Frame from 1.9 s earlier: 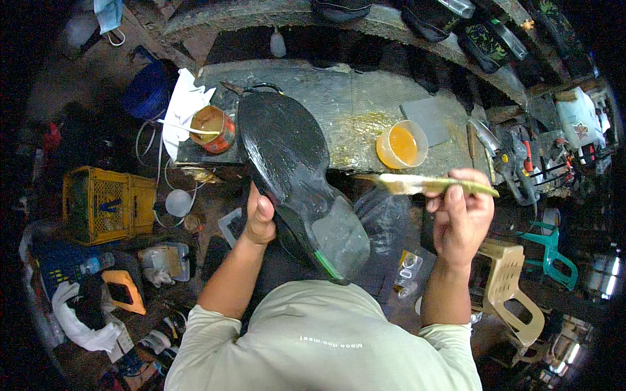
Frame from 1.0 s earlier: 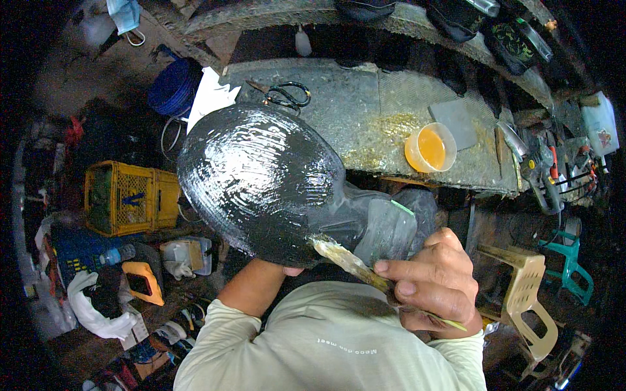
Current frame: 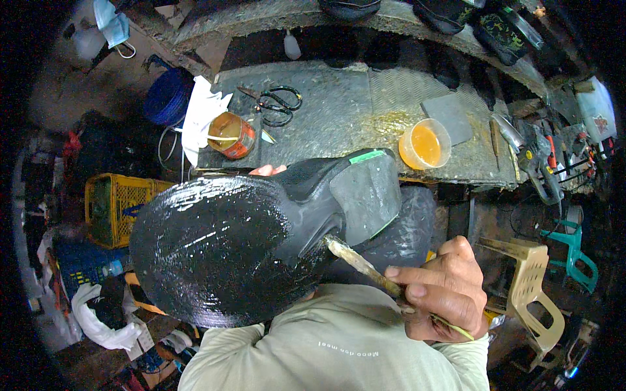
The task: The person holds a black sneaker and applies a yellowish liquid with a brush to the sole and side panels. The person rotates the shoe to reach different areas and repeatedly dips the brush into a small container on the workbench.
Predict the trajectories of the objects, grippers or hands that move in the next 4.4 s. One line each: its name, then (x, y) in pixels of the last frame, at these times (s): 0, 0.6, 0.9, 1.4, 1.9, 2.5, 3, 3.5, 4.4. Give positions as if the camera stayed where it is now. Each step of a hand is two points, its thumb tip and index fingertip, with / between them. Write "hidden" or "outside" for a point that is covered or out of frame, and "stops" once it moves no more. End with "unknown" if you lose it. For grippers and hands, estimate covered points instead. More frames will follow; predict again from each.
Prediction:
black sneaker with green accents: (274, 233) (279, 234) (273, 232) (274, 234) (296, 211) (325, 205) (347, 218) (349, 219) (339, 208)
glue brush with yellow-green handle: (396, 289) (405, 287) (400, 284) (396, 297) (413, 255) (409, 213) (411, 180) (414, 185) (436, 213)
left hand: (232, 180)/(269, 156) (210, 202)/(244, 181) (215, 196)/(256, 167) (213, 201)/(261, 163) (283, 256)/(303, 196) (295, 243)/(304, 173) (292, 207)/(331, 166) (291, 200)/(339, 171) (284, 224)/(317, 162)
right hand: (396, 303)/(398, 288) (398, 290)/(406, 282) (395, 294)/(402, 281) (393, 299)/(391, 292) (403, 263)/(406, 251) (398, 218)/(403, 206) (411, 185)/(411, 170) (413, 190)/(413, 174) (434, 219)/(439, 197)

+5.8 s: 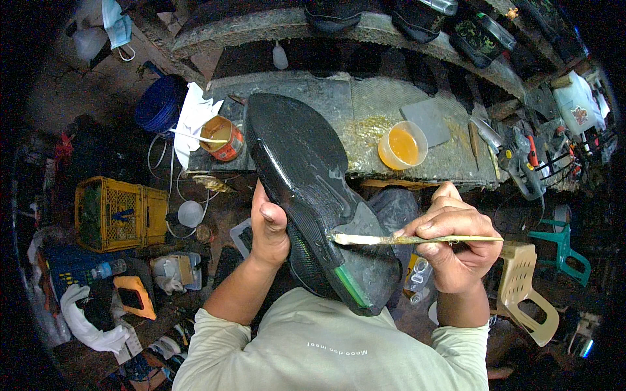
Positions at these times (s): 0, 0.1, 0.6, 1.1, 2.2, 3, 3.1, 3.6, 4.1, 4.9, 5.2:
black sneaker with green accents: (316, 203) (316, 204) (317, 205) (317, 206) (269, 195) (268, 185) (262, 187) (273, 182) (296, 180) (320, 195) (319, 195)
glue brush with yellow-green handle: (416, 239) (418, 242) (420, 258) (418, 263) (418, 264) (479, 203) (486, 166) (443, 143) (435, 167) (406, 219) (421, 234)
left hand: (261, 217)/(292, 159) (261, 218)/(292, 159) (257, 209)/(295, 160) (254, 209)/(295, 163) (237, 254)/(254, 166) (186, 228)/(212, 131) (181, 200)/(262, 115) (230, 154)/(295, 152) (253, 153)/(273, 139) (288, 182)/(295, 123) (303, 187)/(287, 118)
right hand: (406, 244)/(415, 231) (406, 247)/(416, 233) (408, 266)/(418, 251) (416, 262)/(419, 260) (412, 272)/(412, 256) (489, 211)/(493, 195) (486, 173)/(488, 162) (441, 144)/(441, 137) (443, 154)/(434, 149) (403, 226)/(408, 206) (417, 242)/(429, 230)

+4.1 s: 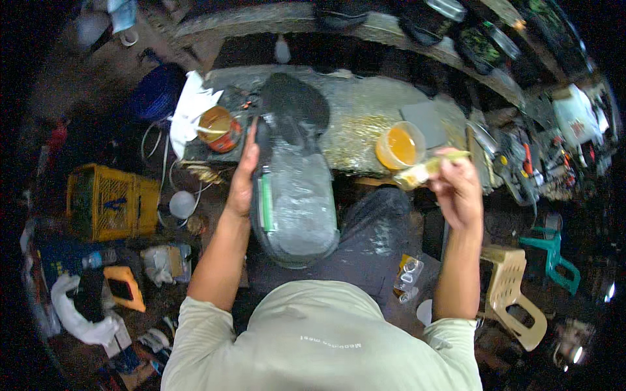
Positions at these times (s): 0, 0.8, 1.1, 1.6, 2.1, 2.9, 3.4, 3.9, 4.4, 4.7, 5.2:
black sneaker with green accents: (292, 174) (319, 190) (318, 190) (316, 190) (313, 184) (313, 181) (312, 185) (315, 186) (317, 187) stops
glue brush with yellow-green handle: (432, 168) (406, 217) (422, 232) (416, 253) (410, 251) (417, 265) (440, 266) (434, 238) (433, 257) (432, 267) (429, 266)
left hand: (251, 145)/(272, 132) (289, 175)/(296, 117) (304, 181)/(289, 111) (306, 175)/(285, 112) (305, 173)/(274, 109) (304, 164)/(273, 103) (306, 167)/(279, 104) unknown
right hand: (441, 156)/(432, 150) (403, 224)/(409, 204) (417, 239)/(430, 228) (404, 254)/(414, 253) (396, 263)/(412, 247) (403, 270)/(416, 265) (441, 261)/(441, 268) (420, 242)/(429, 234) (417, 259)/(429, 251) (418, 268)/(427, 262) (423, 273)/(432, 259)

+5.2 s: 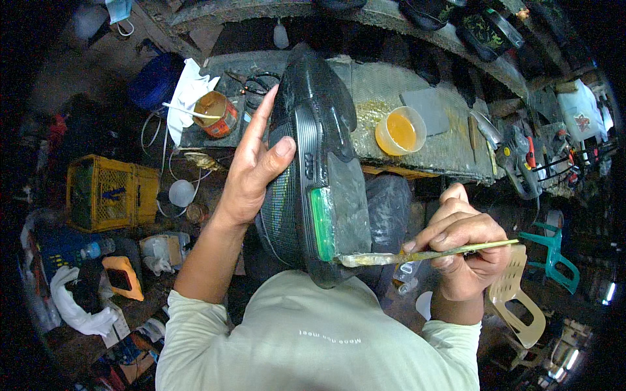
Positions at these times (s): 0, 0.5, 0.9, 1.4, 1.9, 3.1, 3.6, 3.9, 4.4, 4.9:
black sneaker with green accents: (315, 171) (317, 170) (320, 174) (320, 180) (318, 183) (324, 163) (303, 163) (303, 164) (251, 189) (260, 166)
glue brush with yellow-green handle: (427, 255) (416, 248) (418, 252) (421, 260) (435, 264) (440, 222) (510, 212) (495, 219) (499, 107) (445, 128)
left hand: (294, 142)/(278, 90) (284, 133)/(291, 101) (288, 133)/(298, 107) (291, 135)/(312, 121) (292, 139)/(318, 131) (269, 146)/(268, 120) (317, 220)/(263, 142) (309, 222)/(278, 162) (259, 276)/(175, 174) (200, 214)/(193, 144)
right hand: (420, 263)/(430, 247) (409, 256)/(423, 243) (410, 257)/(428, 249) (435, 282)/(426, 260) (451, 289)/(426, 265) (468, 273)/(476, 244) (532, 263)/(526, 214) (552, 274)/(546, 191) (500, 117)/(502, 105) (443, 132)/(444, 123)

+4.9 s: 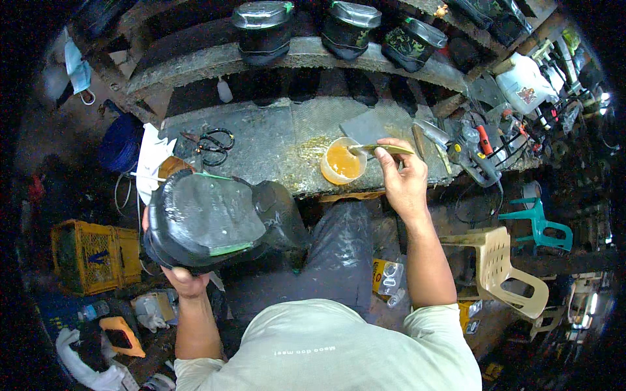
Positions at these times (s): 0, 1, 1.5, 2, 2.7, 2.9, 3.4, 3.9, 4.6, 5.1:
black sneaker with green accents: (220, 221) (238, 244) (238, 246) (236, 243) (239, 244) (239, 245) (239, 249) (241, 253) (245, 258) (248, 261)
glue brush with yellow-green handle: (381, 148) (377, 256) (363, 275) (361, 275) (371, 276) (371, 276) (375, 280) (387, 271) (378, 258) (368, 230)
left hand: (177, 269)/(162, 209) (251, 288)/(193, 214) (258, 291)/(193, 228) (263, 295)/(190, 239) (266, 296)/(194, 244) (267, 298)/(194, 248) (265, 299)/(192, 251) (265, 307)/(190, 250) (263, 302)/(202, 237) (257, 301)/(210, 225)
right hand: (380, 152)/(380, 144) (385, 272)/(389, 253) (352, 287)/(351, 284) (355, 283)/(358, 279) (358, 284)/(373, 280) (359, 283)/(377, 280) (365, 285)/(377, 285) (374, 271)/(390, 270) (363, 267)/(373, 252) (361, 242)/(357, 218)

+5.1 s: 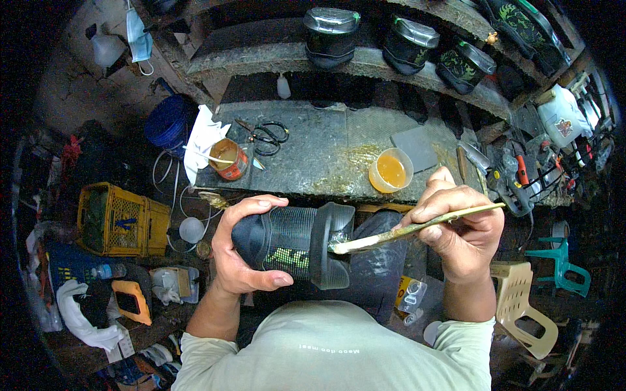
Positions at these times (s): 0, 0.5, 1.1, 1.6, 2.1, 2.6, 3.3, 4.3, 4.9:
black sneaker with green accents: (295, 244) (295, 242) (292, 239) (295, 236) (308, 229) (319, 225) (315, 224) (284, 148) (269, 208)
glue brush with yellow-green handle: (418, 227) (413, 206) (410, 203) (411, 201) (409, 196) (408, 197) (422, 180) (497, 170) (429, 163)
left hand: (294, 285)/(265, 204) (291, 282)/(265, 200) (288, 280)/(260, 197) (283, 272)/(264, 189) (280, 253)/(270, 182) (276, 240)/(275, 181) (260, 233)/(272, 180) (207, 148)/(234, 127) (227, 175)/(267, 166)
right hand: (409, 237)/(410, 215) (406, 214)/(402, 192) (410, 209)/(401, 189) (426, 201)/(407, 184) (422, 194)/(406, 177) (422, 197)/(406, 180) (435, 184)/(430, 168) (503, 175)/(501, 163) (424, 165)/(424, 160)

